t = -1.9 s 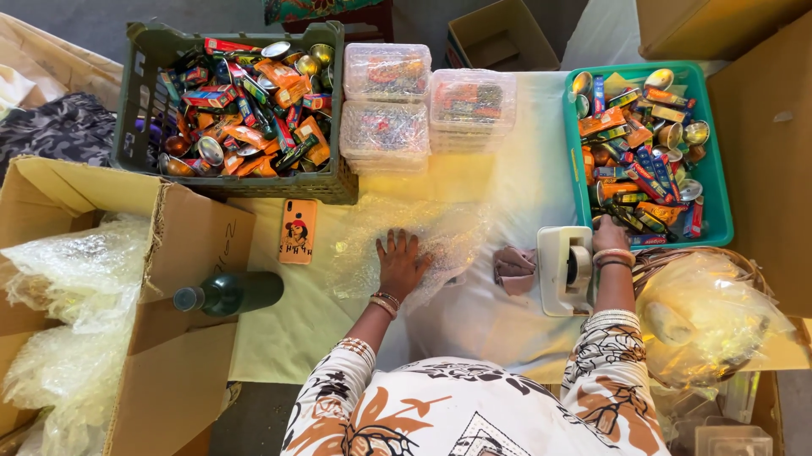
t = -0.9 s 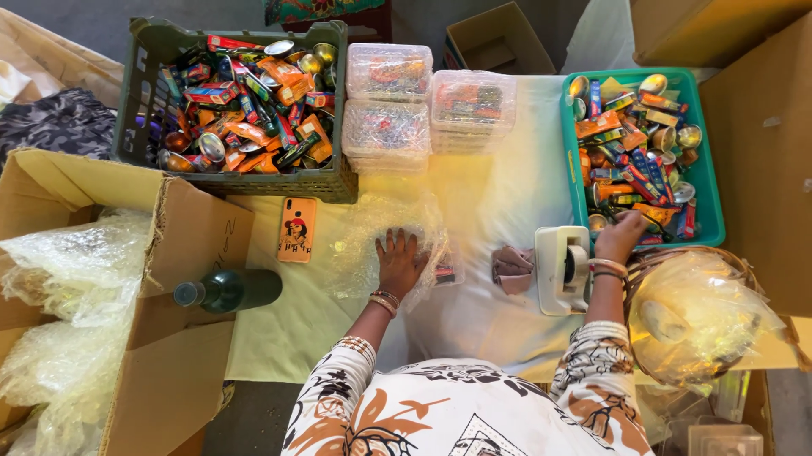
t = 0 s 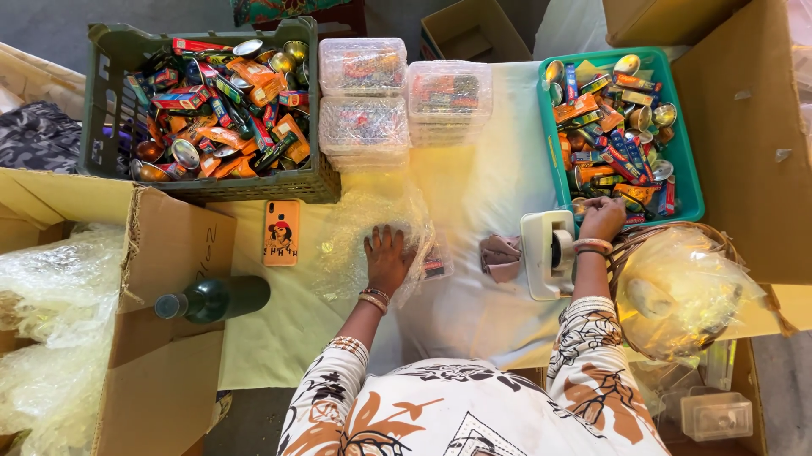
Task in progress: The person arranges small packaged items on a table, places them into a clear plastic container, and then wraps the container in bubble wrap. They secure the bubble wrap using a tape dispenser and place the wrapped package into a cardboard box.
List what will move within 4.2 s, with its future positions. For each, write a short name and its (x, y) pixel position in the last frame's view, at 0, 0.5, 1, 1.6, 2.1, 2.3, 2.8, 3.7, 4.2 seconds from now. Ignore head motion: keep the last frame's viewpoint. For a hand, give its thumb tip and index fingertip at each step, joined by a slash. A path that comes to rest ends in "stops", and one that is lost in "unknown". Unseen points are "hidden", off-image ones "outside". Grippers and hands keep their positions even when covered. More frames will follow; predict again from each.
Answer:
right hand: (592, 205)/(587, 202) (581, 218)/(580, 210) (577, 219)/(578, 215) (585, 209)/(592, 207) (578, 215)/(587, 217) (583, 215)/(583, 209) (579, 211)/(576, 207) (556, 208)/(562, 203) (423, 258)/(427, 251)

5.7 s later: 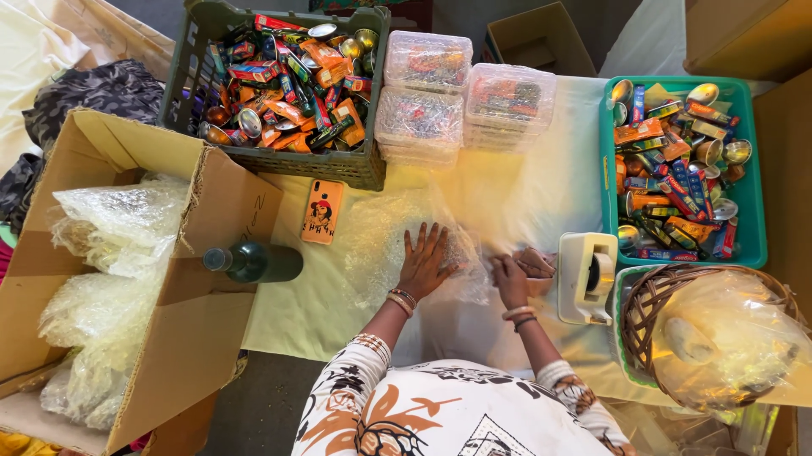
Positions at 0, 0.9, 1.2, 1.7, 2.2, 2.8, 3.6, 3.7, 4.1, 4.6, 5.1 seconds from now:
clear plastic container of small packets: (452, 263) (529, 255) (467, 246) (457, 244) (454, 256) (451, 260) (451, 252) stops
sheet of bubble wrap: (419, 251) (422, 258) (426, 267) (429, 265) (444, 256) (452, 255) (433, 247) (433, 248) (435, 246) (435, 246) (427, 243)
left hand: (456, 265)/(443, 228) (476, 278)/(480, 249) (481, 280)/(483, 255) (445, 305)/(452, 292) (432, 277)/(426, 265) (430, 284)/(427, 270) (446, 266)/(454, 250) (447, 266)/(457, 251) (430, 279)/(454, 250) (432, 264)/(452, 250) (397, 260)/(369, 246)
right hand: (497, 259)/(490, 264) (557, 264)/(574, 246) (481, 249)/(497, 226) (456, 269)/(458, 242) (462, 305)/(463, 276) (499, 266)/(516, 244) (440, 298)/(441, 274) (444, 303)/(443, 281) (489, 290)/(482, 276) (476, 288)/(479, 287) (459, 272)/(447, 240)

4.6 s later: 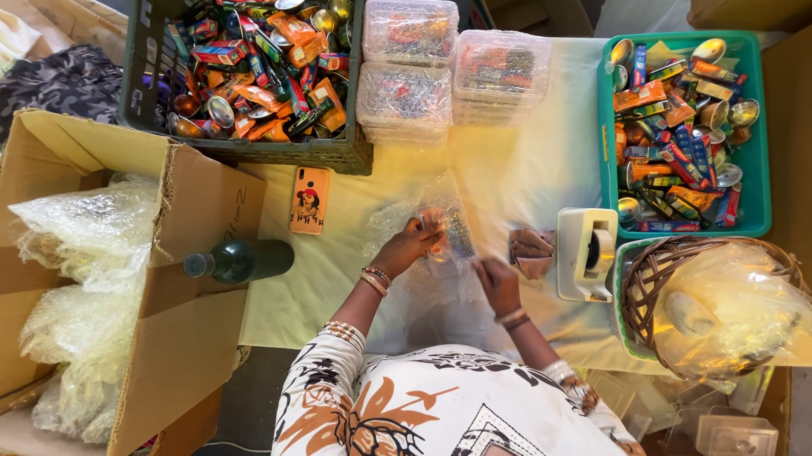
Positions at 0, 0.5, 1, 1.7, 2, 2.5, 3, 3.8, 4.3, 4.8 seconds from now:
clear plastic container of small packets: (443, 233) (444, 231) (447, 232) (443, 228) (442, 227) (457, 218) (458, 207) stops
sheet of bubble wrap: (425, 231) (417, 228) (441, 224) (440, 223) (440, 222) (460, 216) (458, 214) (450, 208) stops
left hand: (423, 250)/(443, 235) (387, 246)/(356, 233) (436, 226)/(430, 202) (454, 213)/(451, 195) (429, 240)/(411, 220) (437, 246)/(429, 209) (448, 244)/(456, 216) (432, 238)/(452, 220) (421, 240)/(438, 219) (385, 207)/(392, 188)
right hand: (469, 272)/(473, 271) (451, 257)/(437, 225) (451, 257)/(442, 224) (456, 231)/(461, 217) (459, 228)/(461, 222) (471, 233)/(476, 229) (471, 225)/(475, 228) (508, 178)/(505, 173) (466, 236)/(442, 211) (466, 237)/(440, 215)

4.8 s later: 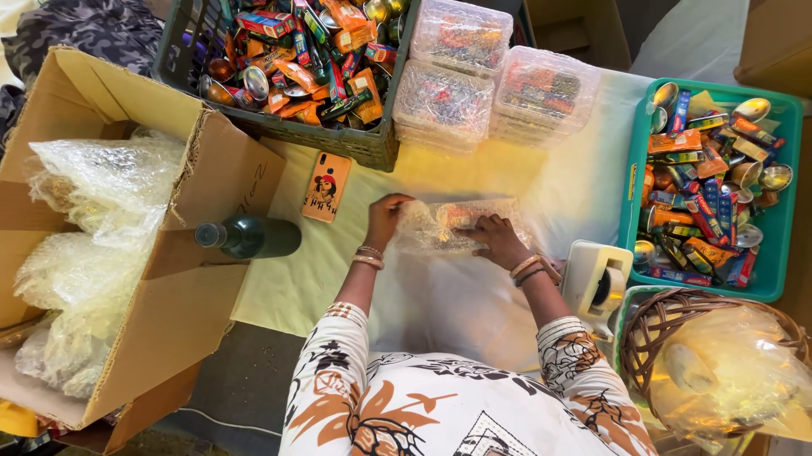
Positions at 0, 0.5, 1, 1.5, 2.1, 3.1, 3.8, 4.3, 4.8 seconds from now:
left hand: (398, 212)/(408, 194) (429, 267)/(429, 261) (424, 246)/(424, 232) (411, 248)/(420, 235) (447, 258)/(449, 235) (448, 260)/(452, 249) (451, 249)/(453, 229) (446, 245)/(449, 237) (445, 257)/(459, 242)
right hand: (474, 256)/(453, 230) (466, 252)/(455, 230) (477, 243)/(473, 238) (477, 247)/(472, 241) (478, 250)/(473, 240) (505, 221)/(514, 207) (510, 233)/(506, 216) (509, 231)/(510, 227) (507, 255)/(502, 244)

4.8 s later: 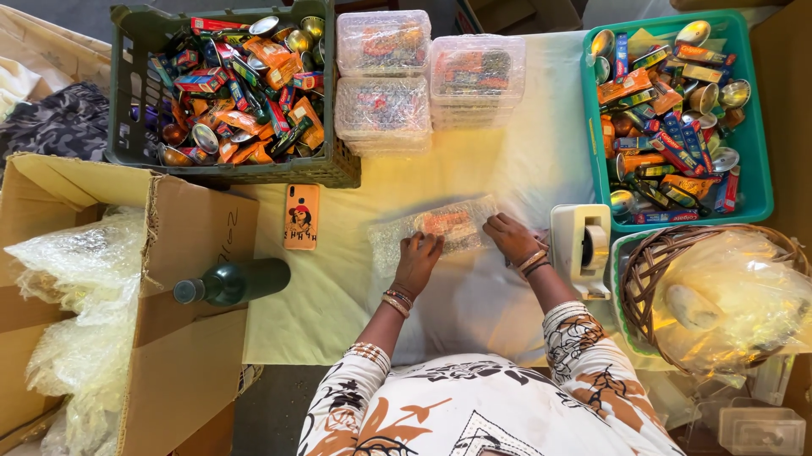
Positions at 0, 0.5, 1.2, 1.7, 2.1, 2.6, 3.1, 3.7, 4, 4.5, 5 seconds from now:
left hand: (432, 254)/(441, 237) (434, 253)/(449, 232) (418, 252)/(426, 237) (386, 245)/(378, 242) (385, 246)/(376, 230) (382, 259)/(384, 252) (415, 269)/(414, 259) (420, 262)/(420, 240) (411, 260)/(410, 240) (419, 261)/(428, 242) (427, 260)/(435, 244)
right hand: (493, 238)/(485, 228) (488, 235)/(482, 226) (448, 244)/(439, 230) (439, 245)/(439, 232) (443, 243)/(442, 233) (452, 239)/(447, 234) (448, 247)/(445, 240) (448, 246)/(444, 241) (440, 252)/(441, 245) (442, 252)/(444, 245) (457, 257)/(451, 242)

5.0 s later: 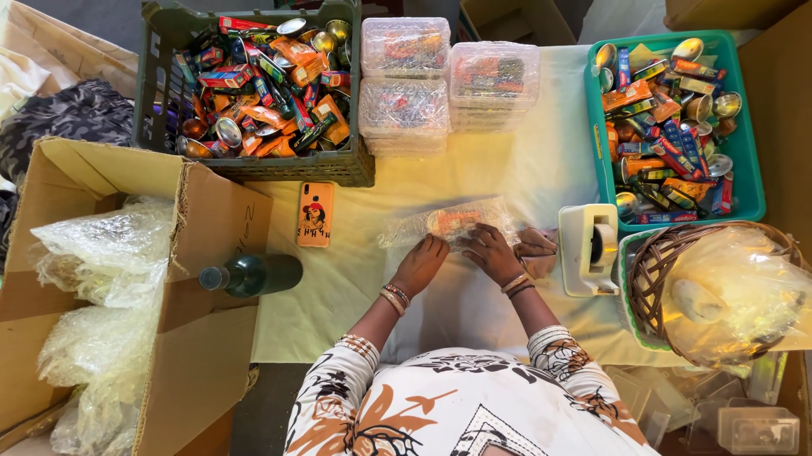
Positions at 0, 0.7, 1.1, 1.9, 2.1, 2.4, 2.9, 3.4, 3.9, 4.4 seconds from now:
strip of clear tape: hidden hidden hidden (598, 270) (598, 270) (600, 275) (606, 287) (603, 292) (540, 282) (464, 228)
right hand: (466, 253)/(461, 238) (470, 251)/(479, 229) (473, 252)/(485, 222) (606, 279)/(608, 278) (601, 277)/(605, 278) (605, 279)/(609, 281) (610, 295)/(620, 296) (604, 294)/(606, 295) (541, 283)/(545, 284) (462, 230)/(468, 228)

